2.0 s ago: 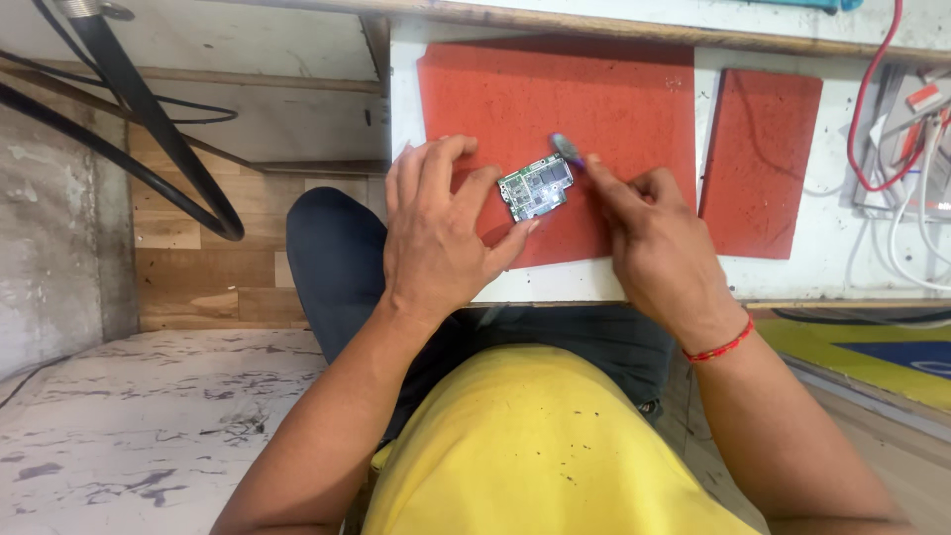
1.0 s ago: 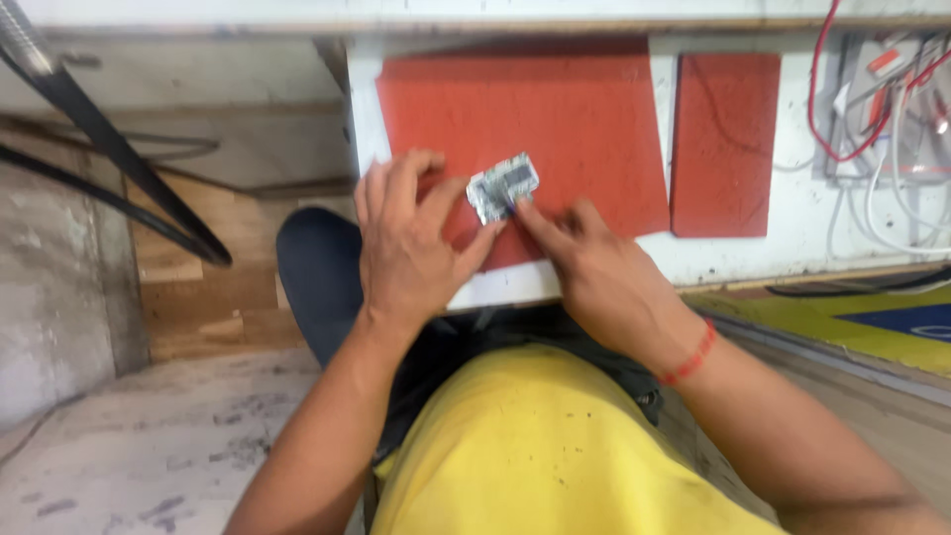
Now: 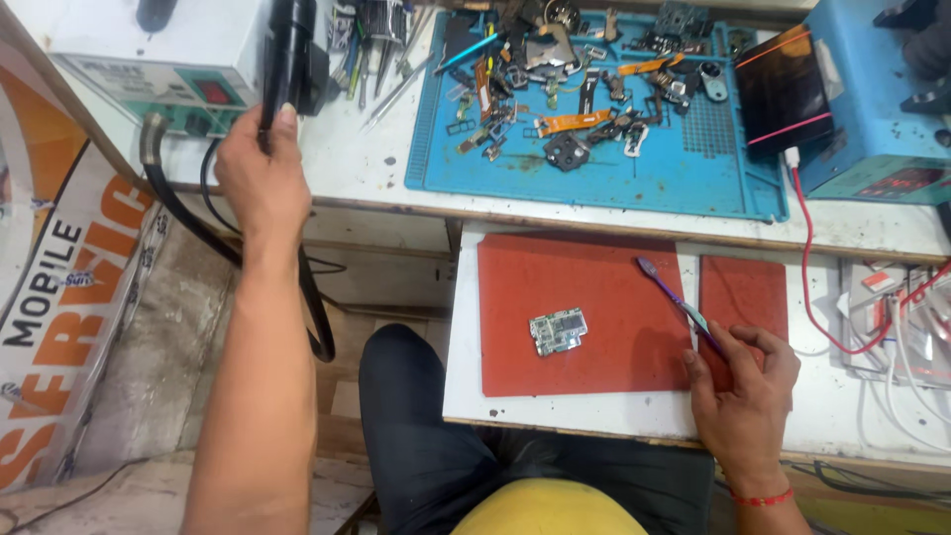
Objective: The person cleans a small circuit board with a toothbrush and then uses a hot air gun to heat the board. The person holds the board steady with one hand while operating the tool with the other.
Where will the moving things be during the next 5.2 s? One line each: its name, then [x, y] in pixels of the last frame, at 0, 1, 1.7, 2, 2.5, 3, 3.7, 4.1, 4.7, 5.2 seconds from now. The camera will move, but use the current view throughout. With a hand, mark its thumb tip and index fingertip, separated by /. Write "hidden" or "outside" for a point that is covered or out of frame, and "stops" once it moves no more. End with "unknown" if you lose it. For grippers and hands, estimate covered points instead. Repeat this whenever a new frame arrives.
black hot air gun handpiece: [287, 59] [446, 363] [454, 323] [456, 323] [456, 339] [458, 333] [455, 343] stops
small circuit board: [557, 331] [546, 338] [549, 333] [551, 333] [549, 334] [559, 320] [550, 329] [551, 329] [559, 310] [562, 315]
left hand: [289, 102]/[275, 97] [498, 345]/[504, 341] [496, 311]/[497, 321] [490, 314]/[494, 320] [494, 320]/[496, 314] [504, 322]/[499, 310] [501, 326]/[498, 313] [503, 325]/[498, 311] [500, 320]/[492, 307] [496, 323]/[493, 316]
right hand: [694, 357]/[715, 330] [512, 398]/[533, 332] [587, 348]/[575, 306] [579, 347]/[575, 310] [580, 344]/[577, 309] [584, 331]/[586, 300] [577, 338]/[579, 302] [576, 337]/[576, 304] [574, 328]/[583, 298] [591, 325]/[577, 291]

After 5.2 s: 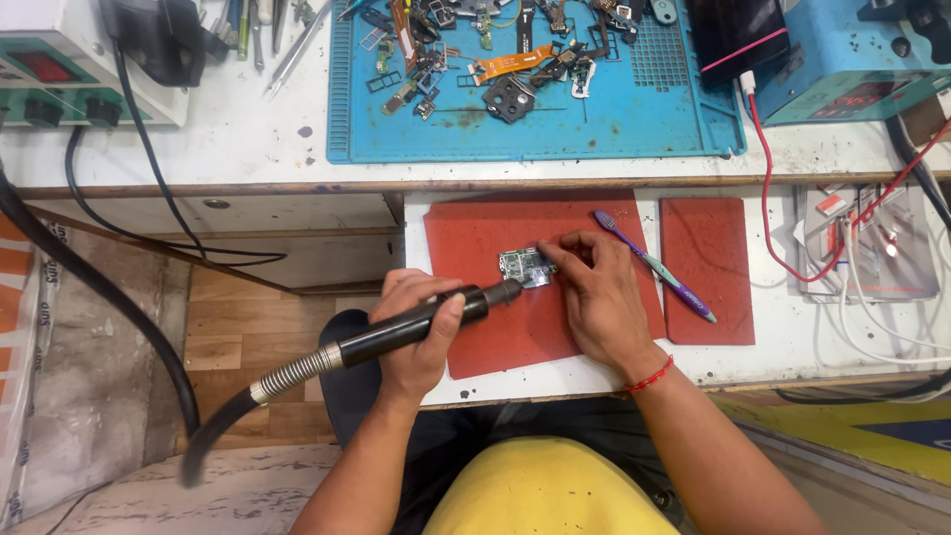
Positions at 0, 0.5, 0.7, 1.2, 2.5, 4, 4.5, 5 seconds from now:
black hot air gun handpiece: [416, 322] [419, 323] [415, 330] [397, 316] [431, 324] [422, 324] [409, 314] [417, 325]
small circuit board: [528, 267] [528, 273] [527, 273] [525, 275] [519, 288] [520, 280] [530, 271] [531, 278]
left hand: [459, 295]/[454, 285] [466, 297]/[457, 283] [461, 300]/[455, 285] [445, 286]/[441, 278] [485, 304]/[471, 285] [468, 300]/[461, 284] [455, 290]/[451, 278] [463, 296]/[457, 284]
right hand: [560, 276]/[541, 243] [549, 297]/[536, 251] [556, 291]/[544, 243] [559, 284]/[547, 243] [552, 289]/[544, 257] [552, 288]/[547, 255] [547, 301]/[541, 249] [560, 296]/[543, 255]

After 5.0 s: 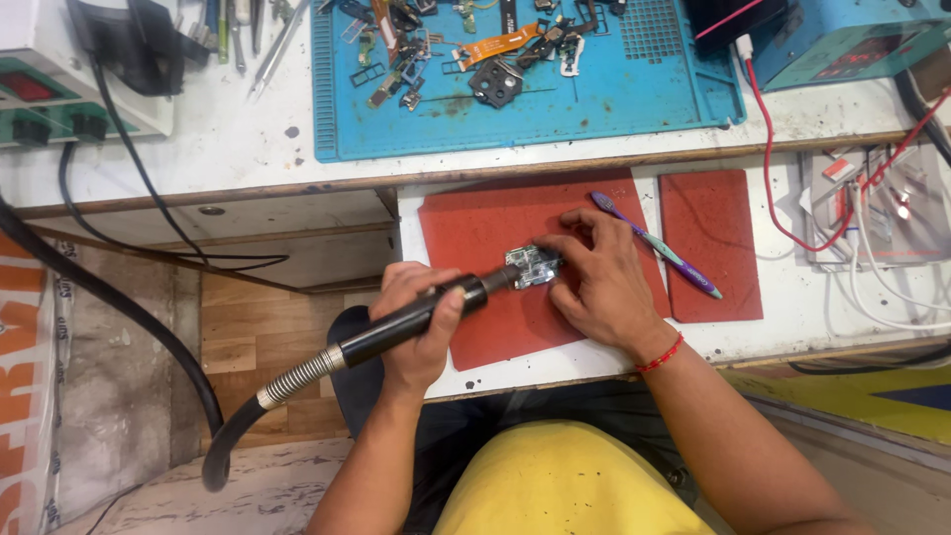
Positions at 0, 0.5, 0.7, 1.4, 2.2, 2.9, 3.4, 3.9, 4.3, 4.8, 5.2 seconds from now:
black hot air gun handpiece: [416, 318] [409, 336] [420, 342] [399, 334] [400, 330] [415, 337] [422, 340] [412, 328] [416, 332] [404, 329] [408, 328]
small circuit board: [532, 265] [529, 265] [527, 264] [526, 268] [524, 257] [515, 270] [510, 273] [512, 278] [510, 277] [514, 281] [513, 271]
left hand: [460, 287]/[455, 275] [458, 312]/[450, 292] [464, 315]/[454, 291] [448, 308]/[443, 290] [451, 304]/[438, 284] [466, 311]/[452, 289] [478, 320]/[458, 293] [467, 314]/[452, 289] [473, 316]/[458, 292] [455, 303]/[442, 282] [462, 316]/[450, 292]
right hand: [562, 281]/[542, 240] [559, 282]/[538, 242] [559, 285]/[537, 242] [554, 287]/[535, 247] [542, 276]/[546, 229] [544, 275]/[538, 239] [541, 282]/[539, 250] [541, 284]/[536, 252] [541, 284]/[536, 253] [539, 283]/[530, 249] [542, 276]/[530, 243]

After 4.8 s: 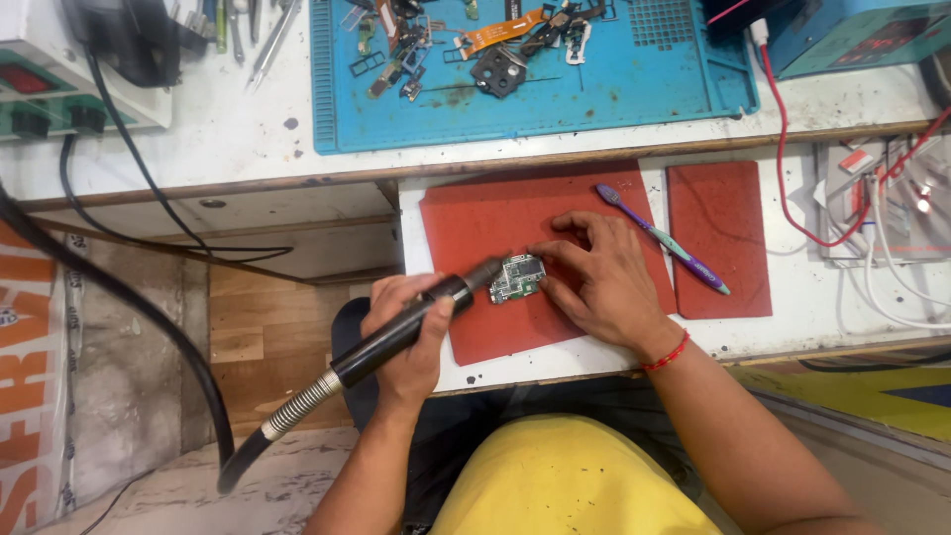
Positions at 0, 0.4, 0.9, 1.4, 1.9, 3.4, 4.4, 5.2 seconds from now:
black hot air gun handpiece: [404, 328] [408, 327] [415, 332] [409, 338] [394, 327] [397, 339] [396, 326] [410, 349]
small circuit board: [517, 278] [516, 268] [511, 273] [516, 264] [524, 261] [531, 257] [526, 267] [523, 266]
left hand: [456, 302]/[443, 280] [463, 315]/[451, 290] [469, 311]/[454, 287] [464, 314]/[451, 288] [442, 302]/[438, 284] [443, 311]/[432, 288] [448, 302]/[441, 283] [451, 318]/[446, 301]
right hand: [543, 280]/[533, 246] [545, 273]/[534, 239] [543, 280]/[535, 247] [549, 268]/[531, 235] [534, 283]/[527, 237] [566, 257]/[549, 225] [551, 286]/[534, 241] [548, 285]/[532, 242]

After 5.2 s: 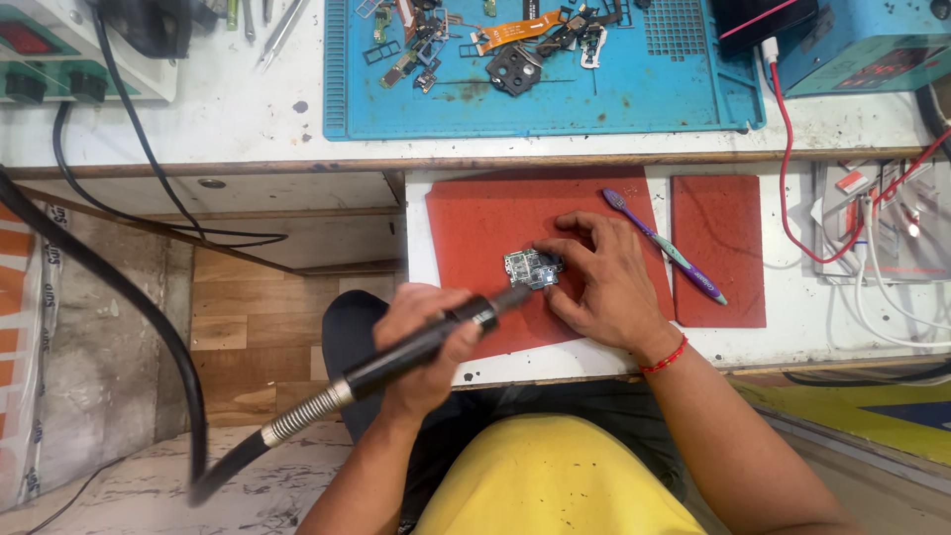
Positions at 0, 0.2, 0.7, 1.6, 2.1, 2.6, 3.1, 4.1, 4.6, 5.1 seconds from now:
right hand: [556, 290]/[543, 246] [556, 291]/[542, 247] [555, 289]/[541, 245] [566, 282]/[544, 241] [569, 274]/[553, 235] [562, 270]/[552, 237] [562, 270]/[547, 241] [552, 282]/[539, 252] [549, 284]/[544, 251] [551, 275]/[545, 244]

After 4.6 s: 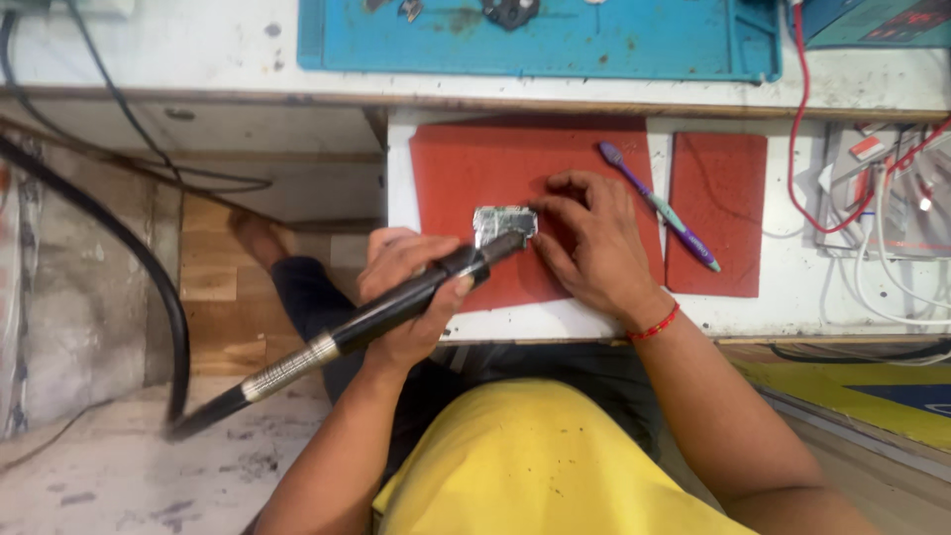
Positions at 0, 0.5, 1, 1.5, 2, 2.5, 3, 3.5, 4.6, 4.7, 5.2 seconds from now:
black hot air gun handpiece: [412, 299] [413, 296] [401, 289] [402, 292] [410, 298] [409, 290] [409, 286] [379, 292] [391, 285] [400, 297] [399, 304]
small circuit board: [505, 226] [512, 223] [512, 238] [510, 241] [509, 234] [511, 236] [513, 237] [521, 216] [528, 225] stops
left hand: [467, 276]/[449, 247] [469, 275]/[449, 248] [455, 267]/[439, 244] [456, 262]/[443, 242] [469, 273]/[451, 246] [467, 272]/[447, 247] [469, 265]/[447, 241] [437, 258]/[426, 239] [449, 269]/[438, 252] [452, 271]/[442, 250] [451, 275]/[445, 256]
right hand: [542, 243]/[539, 207] [545, 233]/[540, 199] [547, 239]/[530, 208] [528, 260]/[524, 205] [546, 252]/[528, 208] [545, 246]/[535, 210] [545, 242]/[534, 207] [556, 231]/[549, 196] [554, 250]/[535, 200] stops

